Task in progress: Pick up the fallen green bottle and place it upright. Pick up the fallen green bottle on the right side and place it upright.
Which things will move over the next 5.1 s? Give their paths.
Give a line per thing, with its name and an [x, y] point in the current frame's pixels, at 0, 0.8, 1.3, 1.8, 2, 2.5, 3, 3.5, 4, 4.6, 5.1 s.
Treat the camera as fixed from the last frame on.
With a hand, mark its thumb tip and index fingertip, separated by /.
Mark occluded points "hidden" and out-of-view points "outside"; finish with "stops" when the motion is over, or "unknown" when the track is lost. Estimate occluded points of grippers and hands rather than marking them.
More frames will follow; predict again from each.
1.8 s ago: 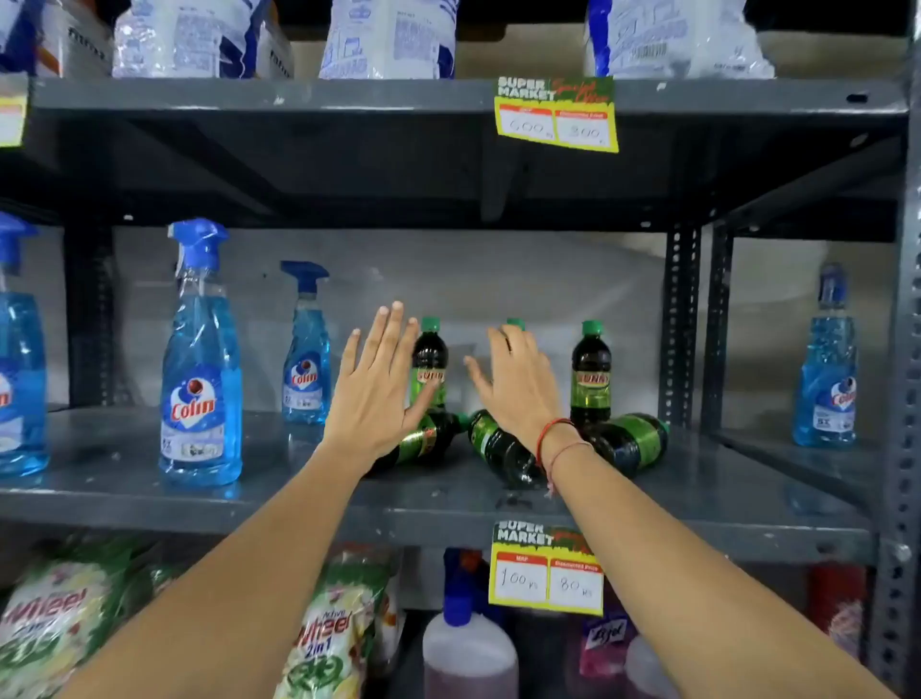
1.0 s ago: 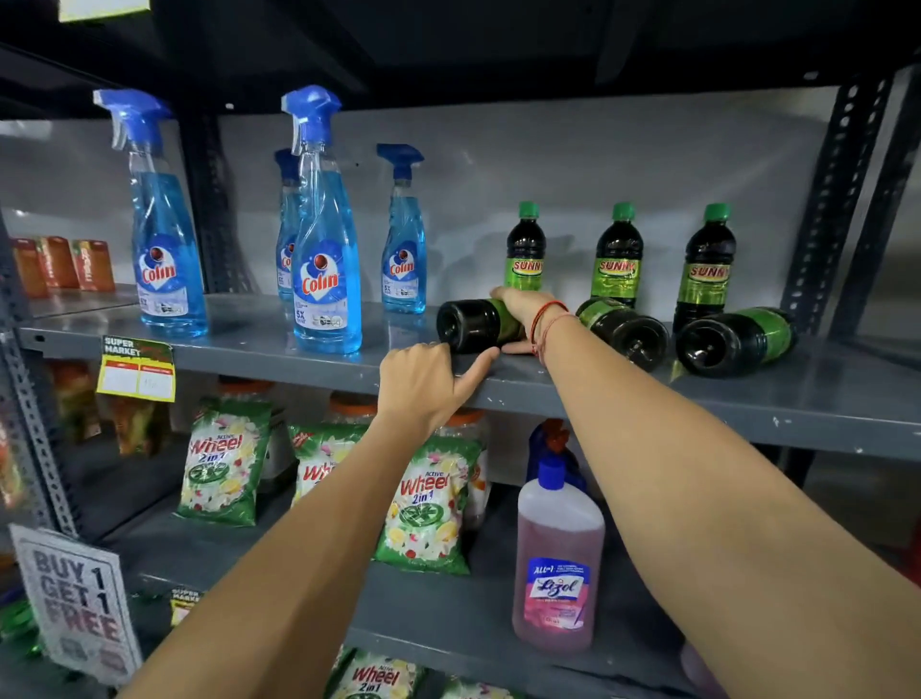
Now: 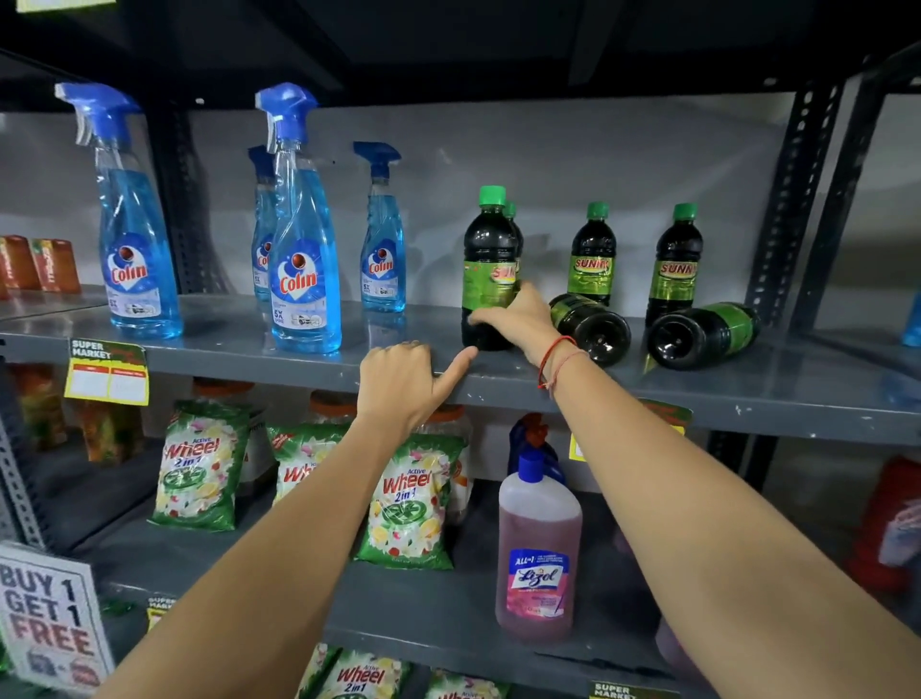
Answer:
dark Sunny bottle with green cap: [590, 327] [590, 327] [590, 327] [590, 327] [590, 327] [601, 329] [620, 280] stops
left hand: [471, 351]/[418, 380] [482, 372]/[436, 363] [483, 376]/[429, 370] [478, 368]/[436, 341] [509, 355]/[482, 312] [595, 374]/[547, 384] [595, 375]/[549, 386] [596, 371]/[550, 384] [595, 372]/[550, 384] [601, 373]/[551, 381] [617, 390]/[551, 386]
right hand: [464, 317]/[494, 294] [457, 323]/[490, 305] [448, 332]/[497, 304] [484, 288]/[530, 272] [556, 260]/[591, 257] [555, 305]/[579, 314] [571, 276]/[604, 260] [571, 216]/[629, 178] [598, 224]/[618, 221] [594, 245]/[611, 240] [597, 242]/[619, 245]

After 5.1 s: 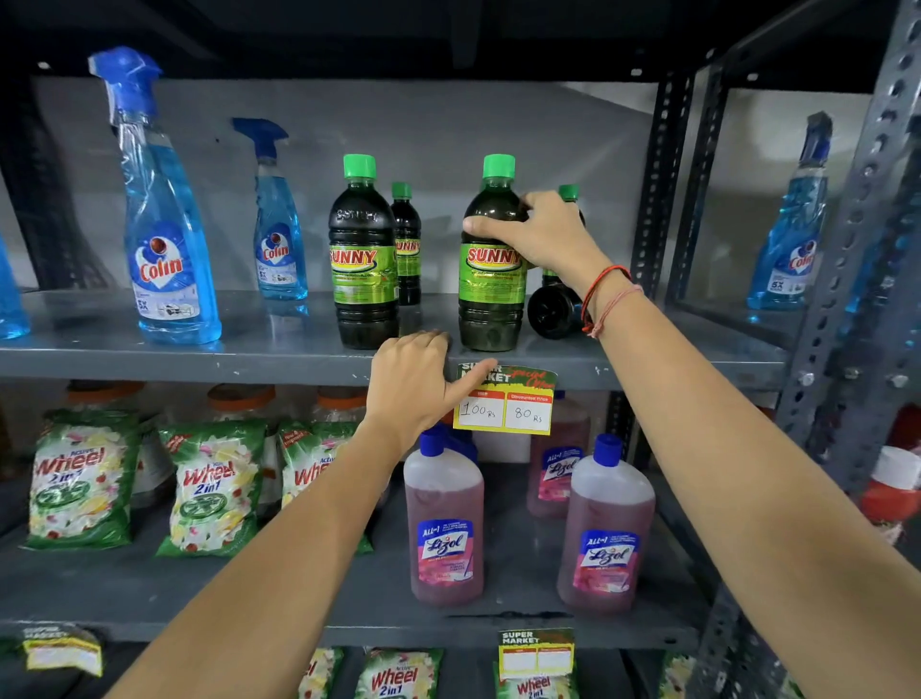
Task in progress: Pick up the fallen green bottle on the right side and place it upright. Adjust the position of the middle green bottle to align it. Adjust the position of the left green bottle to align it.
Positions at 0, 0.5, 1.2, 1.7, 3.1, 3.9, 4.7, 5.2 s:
dark Sunny bottle with green cap: [558, 308] [558, 308] [587, 301] [610, 256] [600, 255] [623, 260] stops
left hand: [491, 361]/[439, 362] [486, 348]/[443, 327] [600, 354]/[556, 366] [614, 359]/[558, 367] [616, 359]/[559, 361] [630, 345]/[594, 315] [630, 346]/[599, 322] [551, 316]/[535, 282]
right hand: [465, 220]/[491, 223] [517, 186]/[550, 199] [582, 270]/[592, 289] [578, 262]/[629, 211] [560, 308]/[609, 280] [630, 332]/[623, 301] [628, 335]/[620, 306] [645, 299]/[658, 278]

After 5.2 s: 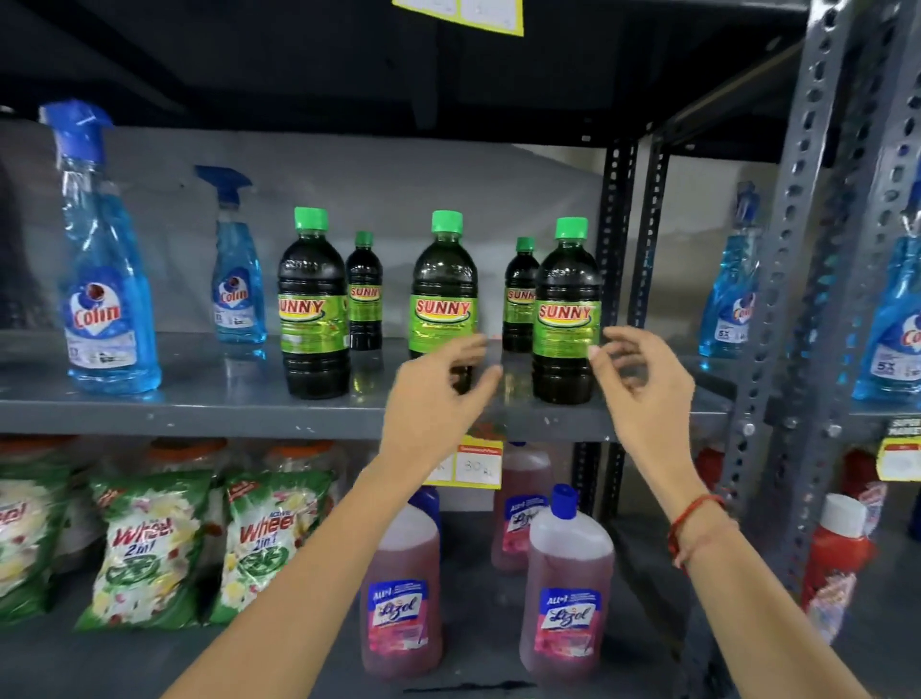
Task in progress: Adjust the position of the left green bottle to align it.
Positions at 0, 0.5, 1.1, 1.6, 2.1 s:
left hand: [497, 367]/[482, 334] [445, 395]/[425, 331] [400, 378]/[379, 325] [326, 387]/[316, 336] [329, 386]/[306, 345]
right hand: [588, 352]/[601, 331] [430, 366]/[459, 325] [451, 340]/[472, 307] [285, 353]/[337, 317] [296, 348]/[334, 315]

